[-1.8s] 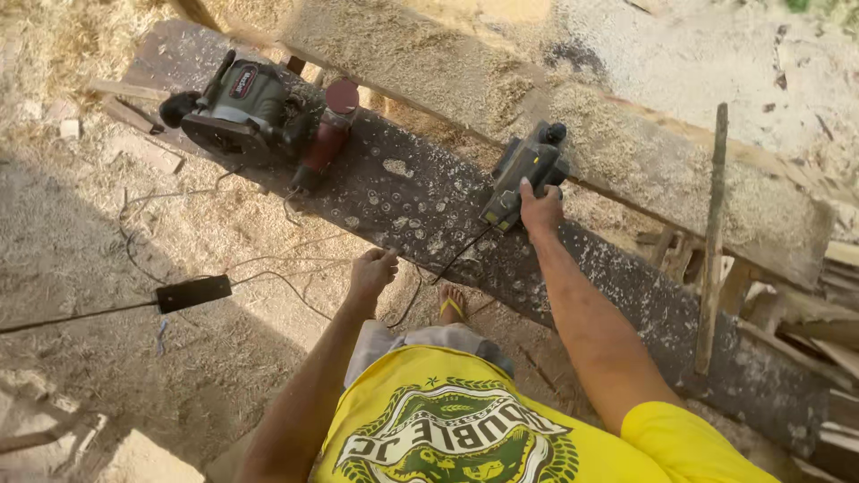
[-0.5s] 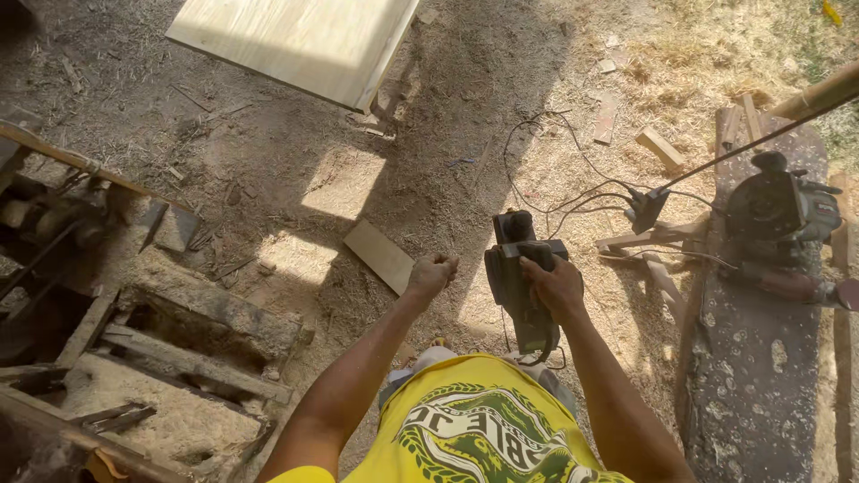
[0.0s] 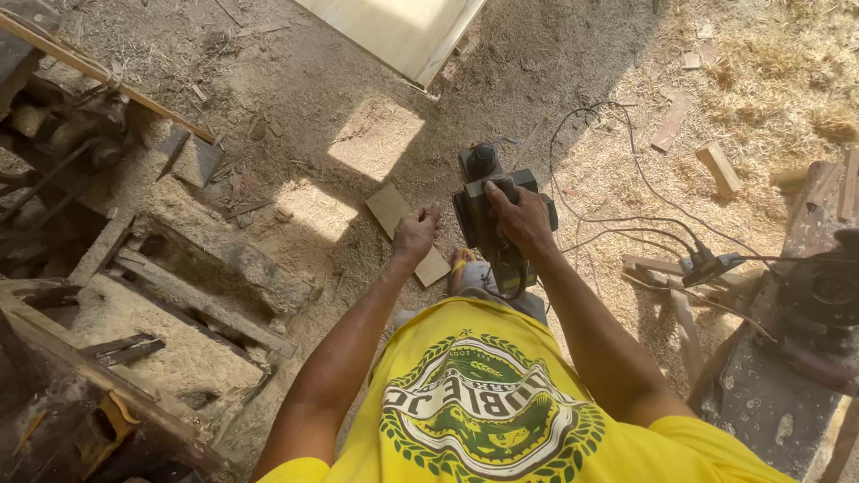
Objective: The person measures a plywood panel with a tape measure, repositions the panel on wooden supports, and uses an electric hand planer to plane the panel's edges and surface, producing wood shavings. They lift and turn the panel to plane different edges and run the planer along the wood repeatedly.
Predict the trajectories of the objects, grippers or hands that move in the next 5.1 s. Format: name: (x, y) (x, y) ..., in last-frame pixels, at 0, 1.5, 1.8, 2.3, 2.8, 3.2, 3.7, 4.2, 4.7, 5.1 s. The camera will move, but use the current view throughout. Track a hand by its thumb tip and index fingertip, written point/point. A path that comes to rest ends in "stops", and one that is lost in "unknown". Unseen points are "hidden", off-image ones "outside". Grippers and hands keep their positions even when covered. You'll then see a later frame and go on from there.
gray electric hand planer: (497, 215) (411, 114) (416, 119) (419, 119) (419, 121) (416, 128) (415, 115) (429, 93) (444, 67) (455, 49)
black power cord: (591, 239) (500, 164) stops
left hand: (437, 204)/(437, 223) (408, 87)/(411, 71) (446, 92)/(438, 82) (449, 84)/(444, 84) (450, 104)/(446, 93) (447, 111)/(442, 95) (414, 74)/(423, 59) stops
right hand: (489, 186)/(493, 203) (414, 101)/(404, 127) (414, 102)/(404, 127) (417, 97)/(409, 127) (417, 96)/(409, 125) (413, 104)/(402, 135) (414, 106)/(404, 135) (430, 85)/(419, 110) (448, 60)/(435, 87) (460, 36)/(446, 65)

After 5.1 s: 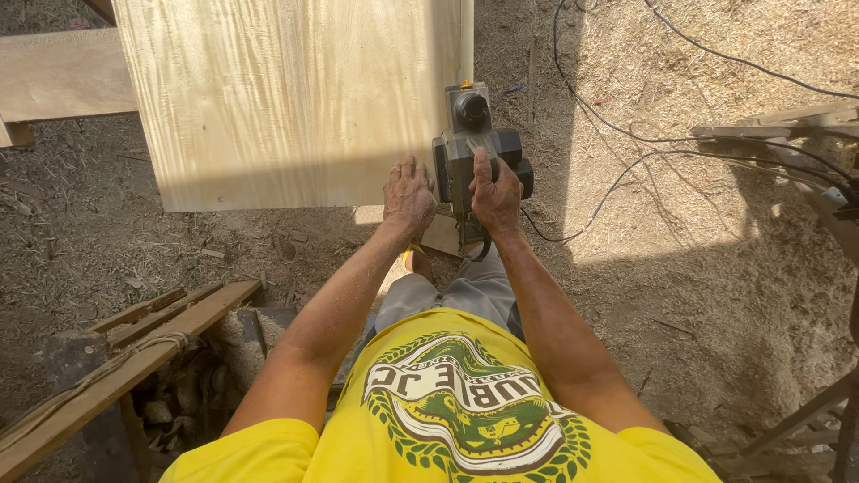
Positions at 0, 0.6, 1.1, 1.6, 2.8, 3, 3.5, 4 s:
gray electric hand planer: (476, 160) (475, 100) (481, 25) outside outside outside outside outside
left hand: (431, 179)/(422, 159) (440, 165)/(428, 150) (450, 125)/(432, 108) (464, 67)/(442, 49) outside outside outside outside
right hand: (480, 151)/(472, 174) (478, 73)/(473, 113) outside/(475, 34) outside outside outside outside outside

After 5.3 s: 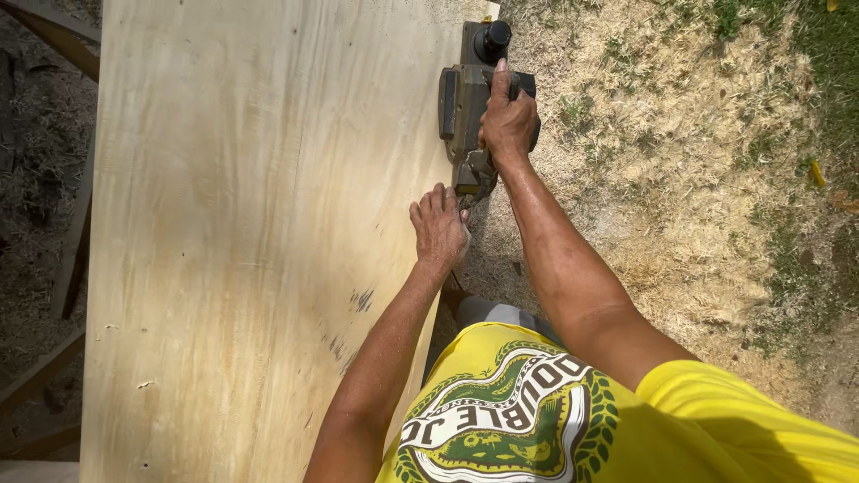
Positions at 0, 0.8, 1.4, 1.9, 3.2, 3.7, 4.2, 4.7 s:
gray electric hand planer: (481, 102) (504, 10) (515, 301) (518, 462) outside (543, 381) (566, 260) (514, 146)
left hand: (468, 208)/(448, 178) (470, 173)/(446, 148) (430, 350)/(426, 315) (400, 474)/(390, 444) outside/(376, 481) (498, 355)/(471, 356) (532, 245)/(491, 246) (474, 151)/(441, 163)
right hand: (501, 53)/(486, 105) outside (524, 272)/(518, 282) (525, 440)/(521, 445) outside (566, 435)/(561, 403) (581, 284)/(574, 259) (537, 168)/(534, 149)

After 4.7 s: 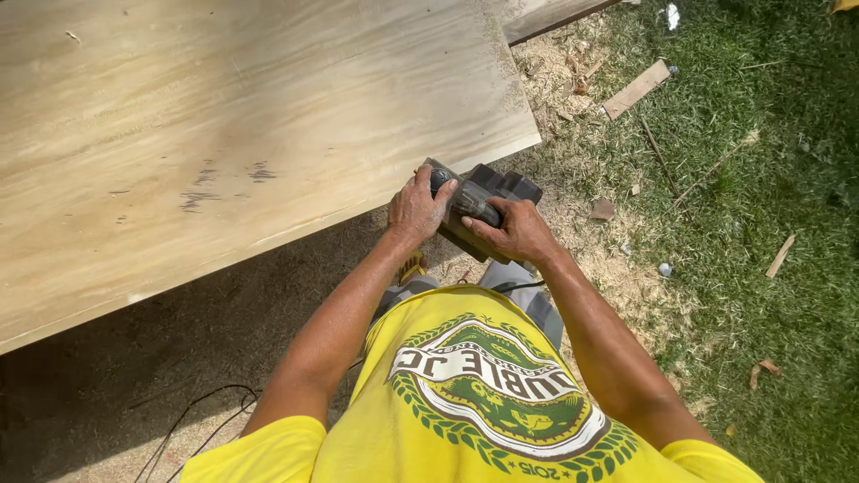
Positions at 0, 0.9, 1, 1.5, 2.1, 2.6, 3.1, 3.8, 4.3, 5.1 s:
gray electric hand planer: (475, 207) (518, 159) (521, 157) (525, 124) (596, 88) (571, 115) (545, 128) (491, 152) (441, 170) (343, 212)
black power cord: (215, 393) (215, 393) (215, 393) (463, 260) (510, 243) (514, 250) (495, 244) (459, 256) (430, 273) (363, 313)
left hand: (453, 184)/(430, 171) (475, 172)/(436, 178) (475, 170)/(439, 176) (548, 193)/(535, 193) (565, 208)/(556, 203) (567, 214)/(556, 211) (545, 211)/(535, 206) (502, 225)/(492, 221) (473, 241)/(465, 238) (398, 283)/(395, 279)
right hand: (469, 224)/(482, 219) (527, 168)/(516, 154) (533, 164)/(520, 153) (527, 112)/(517, 107) (603, 99)/(589, 90) (581, 124)/(567, 111) (558, 135)/(544, 122) (500, 159)/(491, 147) (445, 180)/(440, 165) (340, 225)/(337, 207)

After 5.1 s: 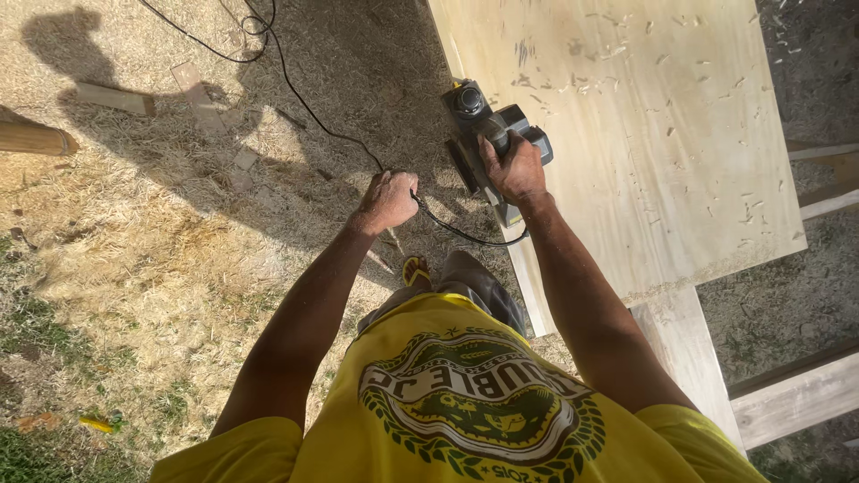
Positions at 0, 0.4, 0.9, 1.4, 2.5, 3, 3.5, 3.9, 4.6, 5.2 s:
gray electric hand planer: (490, 142) (475, 74) outside outside outside outside outside outside outside outside
black power cord: (373, 158) (351, 100) (333, 20) outside outside outside outside outside outside outside
left hand: (406, 197)/(410, 194) (389, 141)/(392, 136) (368, 56)/(372, 55) outside outside outside outside outside outside outside
right hand: (479, 139)/(494, 137) (460, 71)/(474, 70) outside outside outside outside outside outside outside outside

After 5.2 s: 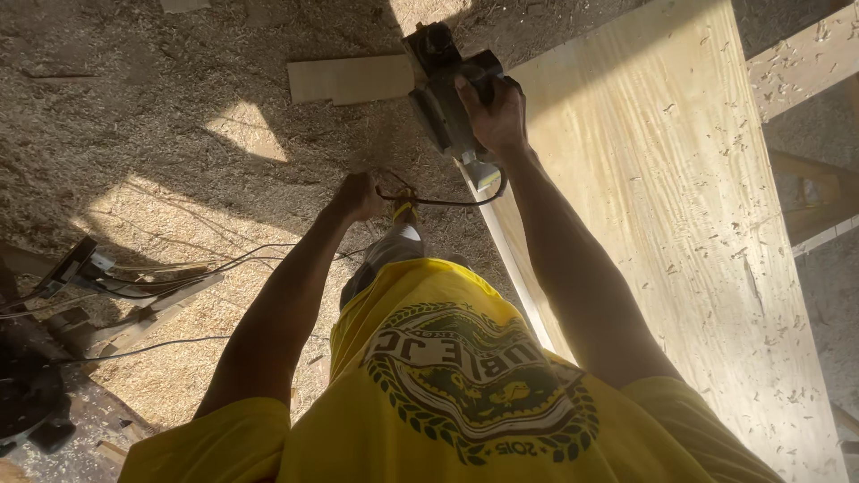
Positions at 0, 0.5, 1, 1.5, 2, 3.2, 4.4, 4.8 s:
gray electric hand planer: (454, 97) (583, 265) (575, 427) outside outside outside (449, 443) (340, 426)
black power cord: (396, 199) (413, 292) (413, 292) (413, 292) (413, 292) (413, 292) (390, 342) (356, 336)
left hand: (388, 200)/(381, 197) (472, 202)/(497, 156) (505, 329)/(551, 336) (541, 385)/(571, 406) (563, 455)/outside outside (380, 426)/(349, 404) (324, 448)/(308, 438)
right hand: (451, 68)/(473, 88) (620, 248)/(604, 264) (611, 440)/(586, 436) outside outside outside (444, 445)/(455, 437) (323, 439)/(334, 412)

